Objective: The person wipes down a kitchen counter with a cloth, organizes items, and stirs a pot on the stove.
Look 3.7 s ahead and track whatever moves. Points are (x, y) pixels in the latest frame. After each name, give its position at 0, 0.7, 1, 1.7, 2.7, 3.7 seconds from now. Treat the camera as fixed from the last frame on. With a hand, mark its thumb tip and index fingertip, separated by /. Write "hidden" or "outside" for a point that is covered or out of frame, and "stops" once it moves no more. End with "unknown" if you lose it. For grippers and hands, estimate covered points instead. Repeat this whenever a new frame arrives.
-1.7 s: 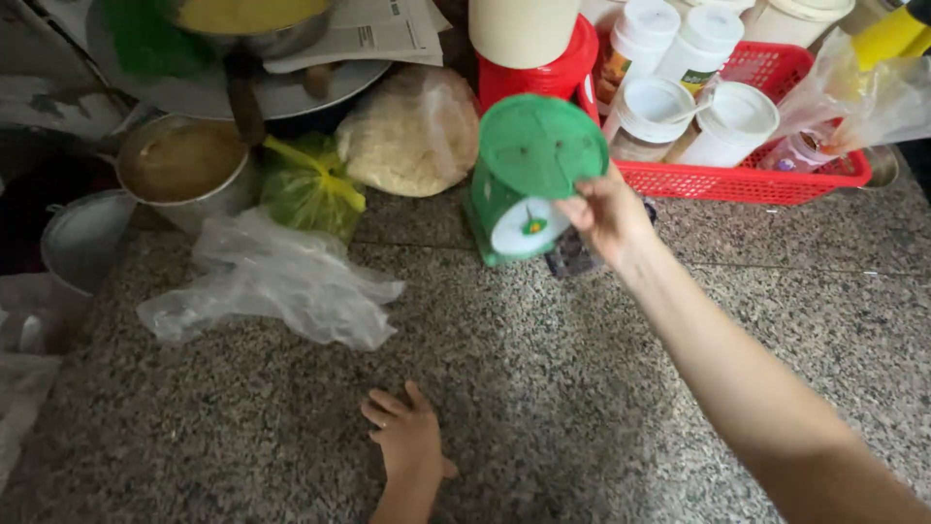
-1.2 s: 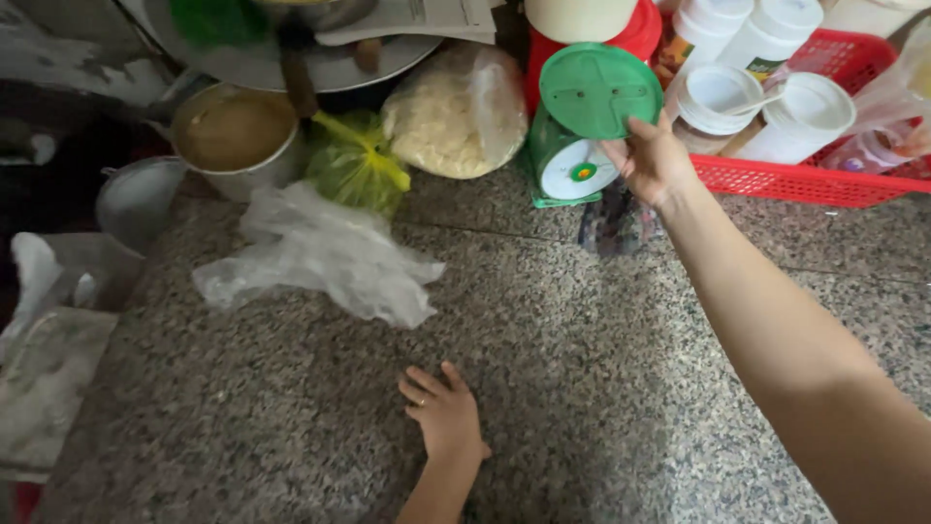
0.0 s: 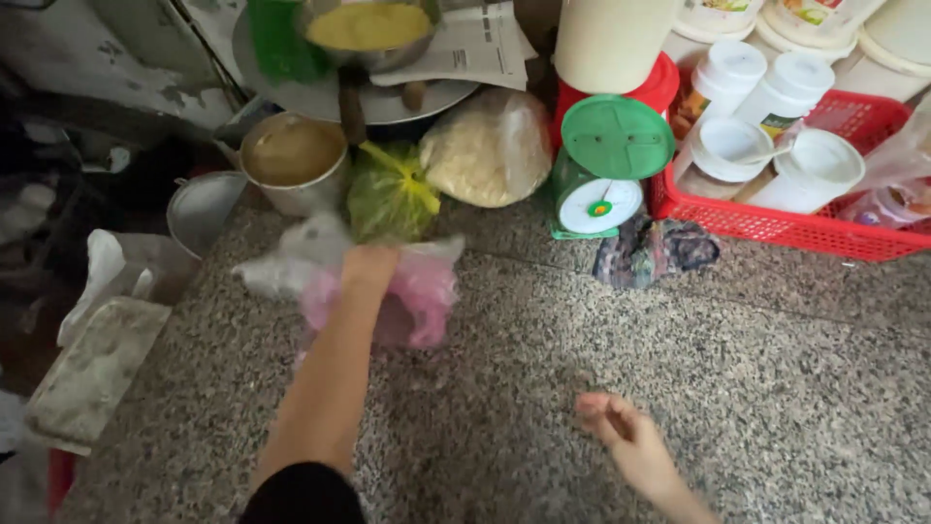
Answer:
clear plastic bag: (303, 262) (493, 376) (508, 327) (483, 130) (460, 140) (460, 140)
pink plastic bag: (396, 298) (470, 300) (517, 264) (496, 115) stops
dark patterned cloth: (653, 252) (653, 252) (653, 252) (655, 232) (665, 247) outside
left hand: (388, 256)/(393, 253) (456, 285)/(466, 286) (530, 307)/(474, 250) (498, 156)/(495, 119) (578, 213)/(561, 197) outside
right hand: (596, 418)/(581, 398) (471, 341)/(495, 261) (530, 287)/(523, 284) (617, 254)/(632, 236) (651, 264)/(647, 244) outside/(621, 510)

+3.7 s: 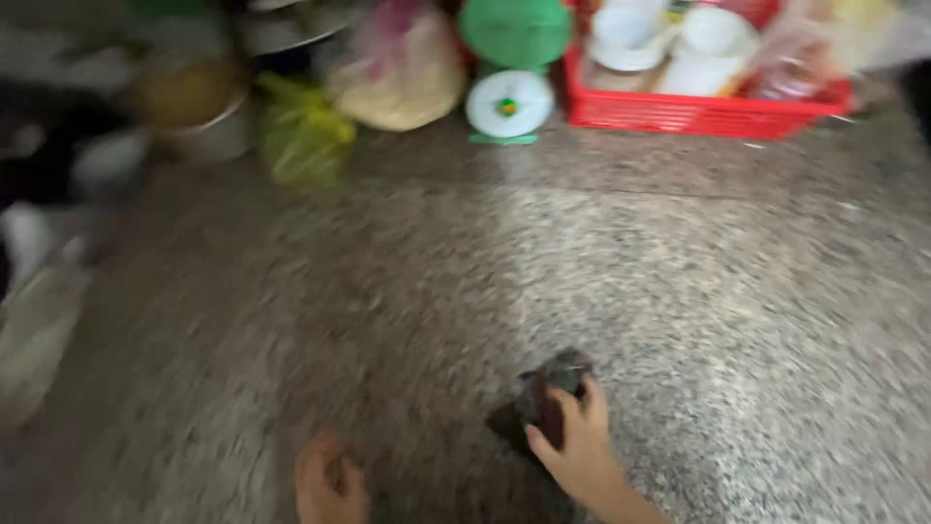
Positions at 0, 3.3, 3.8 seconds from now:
dark patterned cloth: (553, 393) (82, 247) (515, 308)
left hand: (352, 463)/(340, 441) (95, 363)/(94, 346) (147, 339)/(144, 321)
right hand: (531, 432)/(547, 389) (128, 294)/(108, 271) (503, 306)/(513, 279)

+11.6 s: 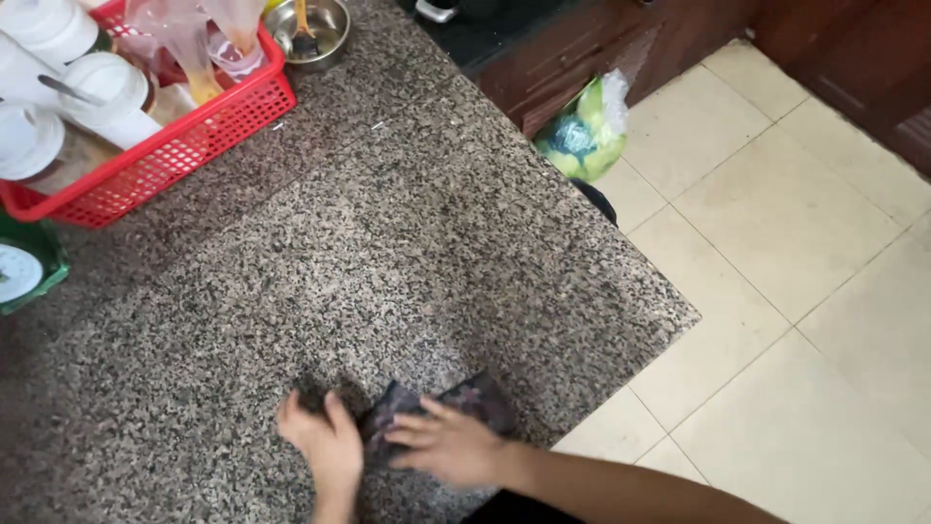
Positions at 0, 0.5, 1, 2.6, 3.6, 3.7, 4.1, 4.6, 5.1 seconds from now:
dark patterned cloth: (433, 415) (503, 186) (521, 133) (893, 377) outside outside outside outside outside
left hand: (335, 403)/(295, 394) (351, 373)/(257, 352) (355, 383)/(269, 354) unknown
right hand: (441, 434)/(394, 433) (511, 205)/(500, 200) (496, 144)/(491, 131) (924, 339)/outside outside outside outside outside outside

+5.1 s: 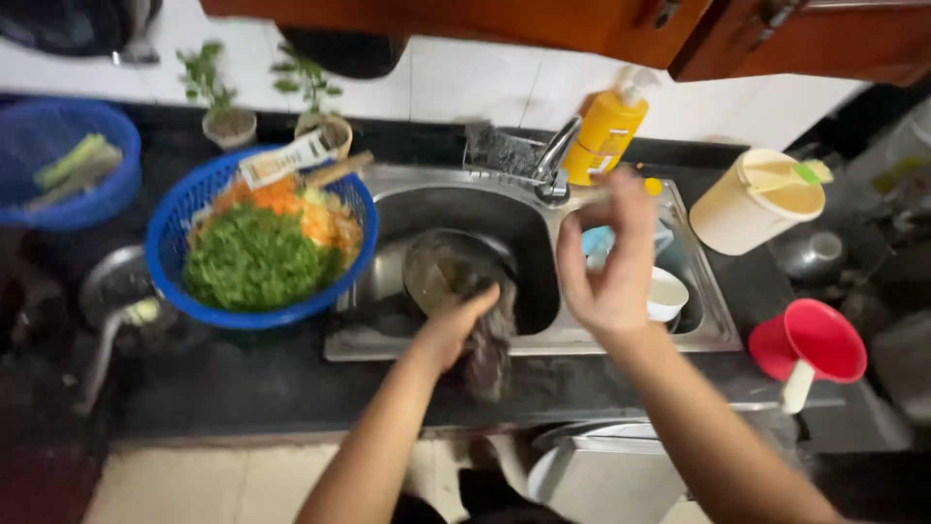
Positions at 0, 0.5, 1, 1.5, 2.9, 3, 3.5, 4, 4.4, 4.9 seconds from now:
dark patterned cloth: (490, 338) (513, 286) (517, 271) (524, 219) (501, 239) (482, 248) (495, 238) (486, 240) (478, 246) (493, 249)
left hand: (509, 292)/(493, 298) (510, 246)/(508, 257) (521, 233)/(512, 249) (495, 187)/(495, 210) (498, 241)/(495, 240) (489, 246)/(484, 248) (468, 204)/(456, 237) (488, 226)/(477, 237) (473, 233)/(475, 242) (478, 232)/(488, 236)
right hand: (568, 230)/(624, 176) (597, 111)/(672, 5) (593, 168)/(580, 144) (572, 225)/(557, 208) (501, 214)/(505, 202) (492, 223)/(501, 209) (495, 208)/(487, 219) (479, 232)/(481, 243) (490, 232)/(488, 222) (492, 243)/(489, 238)

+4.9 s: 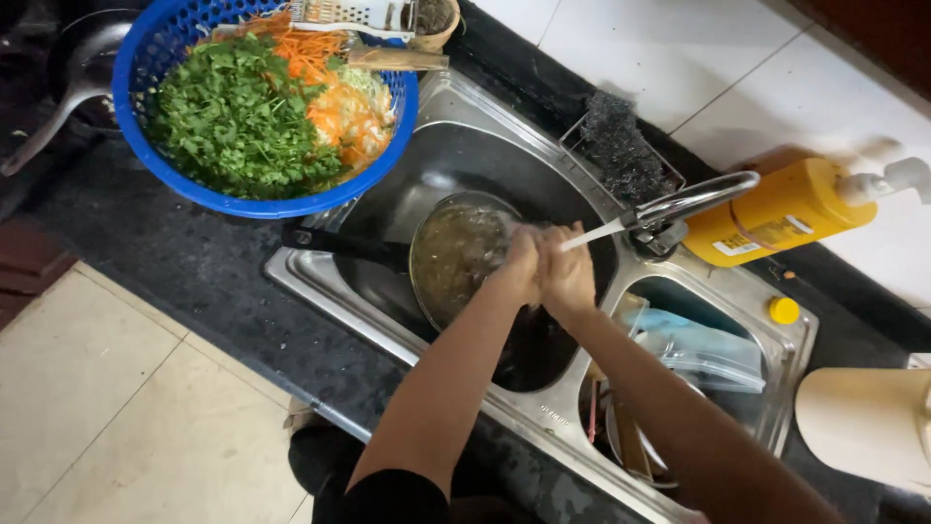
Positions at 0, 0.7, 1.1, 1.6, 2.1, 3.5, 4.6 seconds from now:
dark patterned cloth: (540, 255) (566, 264) (548, 258) (535, 278) (543, 268) (174, 439) outside
left hand: (533, 225)/(547, 234) (565, 226)/(564, 236) (537, 218)/(561, 236) (540, 244)/(556, 236) (548, 246)/(553, 259) (17, 464)/(61, 467) unknown
right hand: (541, 248)/(543, 240) (646, 246)/(644, 251) (675, 234)/(669, 234) (536, 250)/(555, 227) (569, 226)/(546, 256) (228, 391)/(218, 378) outside

